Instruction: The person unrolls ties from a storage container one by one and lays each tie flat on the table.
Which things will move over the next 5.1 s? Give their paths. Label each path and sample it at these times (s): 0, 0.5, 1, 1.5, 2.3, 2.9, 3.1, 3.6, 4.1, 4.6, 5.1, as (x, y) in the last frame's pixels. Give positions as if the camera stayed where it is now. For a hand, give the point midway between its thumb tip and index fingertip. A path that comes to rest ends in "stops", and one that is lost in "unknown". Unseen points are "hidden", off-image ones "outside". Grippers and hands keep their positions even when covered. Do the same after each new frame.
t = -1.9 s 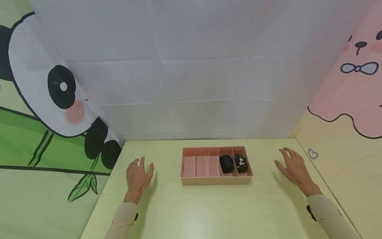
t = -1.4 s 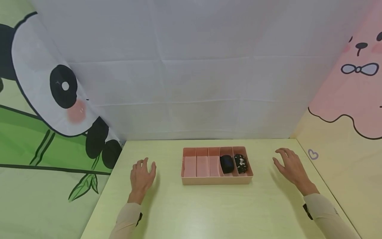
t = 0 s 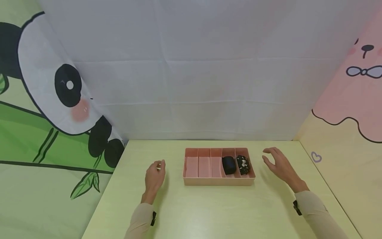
left hand: (159, 161) (163, 160) (166, 161) (172, 162) (177, 163) stops
right hand: (258, 154) (252, 154) (246, 153) (242, 155) (237, 158) (234, 161) stops

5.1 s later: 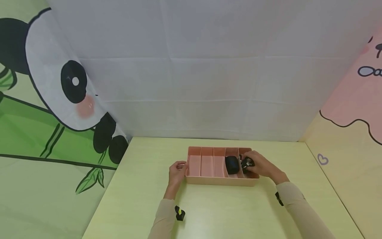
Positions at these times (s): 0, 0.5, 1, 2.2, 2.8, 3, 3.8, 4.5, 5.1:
black floral patterned tie: (248, 164) (248, 162) (248, 159) (250, 160) (245, 164) (244, 166) (238, 171) (232, 175) (225, 178)
right hand: (238, 163) (239, 162) (241, 159) (244, 161) (239, 165) (238, 166) (232, 172) (226, 176) (220, 180)

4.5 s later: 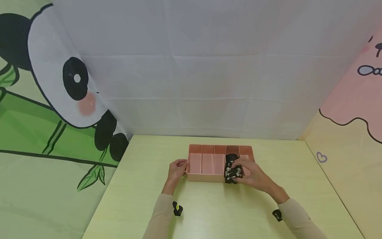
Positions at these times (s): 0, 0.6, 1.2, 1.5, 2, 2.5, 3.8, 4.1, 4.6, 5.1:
black floral patterned tie: (233, 172) (227, 175) (220, 177) (216, 178) (212, 180) (207, 182) (194, 187) (193, 187) (189, 189) (184, 190)
left hand: (183, 161) (181, 162) (181, 165) (181, 167) (183, 171) (185, 173) (181, 182) (181, 184) (178, 186) (173, 186)
right hand: (227, 173) (221, 177) (215, 179) (211, 179) (207, 181) (202, 183) (187, 187) (185, 188) (180, 190) (174, 191)

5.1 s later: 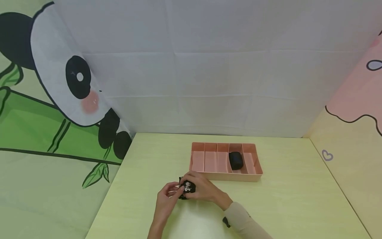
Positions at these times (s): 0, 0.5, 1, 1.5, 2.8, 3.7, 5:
black floral patterned tie: (187, 188) (183, 188) (179, 188) (175, 190) (170, 191) (169, 191) (175, 190)
left hand: (176, 184) (174, 185) (170, 186) (167, 186) (159, 187) (157, 188) (162, 188)
right hand: (177, 188) (173, 188) (169, 188) (167, 188) (162, 188) (162, 188) (169, 189)

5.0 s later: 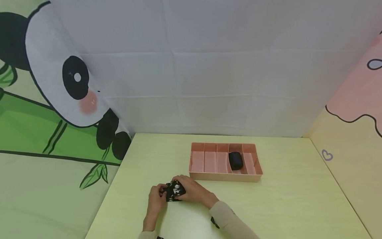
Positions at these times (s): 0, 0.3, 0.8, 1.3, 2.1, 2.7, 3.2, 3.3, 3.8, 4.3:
black floral patterned tie: (174, 191) (176, 190) (178, 191) (179, 191) (183, 190) (185, 191) (187, 191) (187, 191) (189, 191) (191, 191)
left hand: (161, 189) (161, 189) (162, 189) (162, 188) (170, 187) stops
right hand: (169, 189) (172, 189) (175, 189) (179, 188) (181, 187) (184, 188) (188, 189) (189, 189) (192, 189) (197, 189)

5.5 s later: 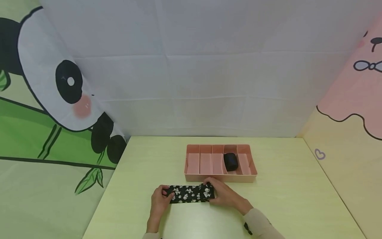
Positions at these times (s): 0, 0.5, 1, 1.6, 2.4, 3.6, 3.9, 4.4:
black floral patterned tie: (190, 193) (192, 194) (194, 193) (195, 194) (200, 194) (204, 193) stops
right hand: (201, 192) (203, 192) (207, 192) (210, 192) (218, 192) (227, 193) (228, 193) (230, 192)

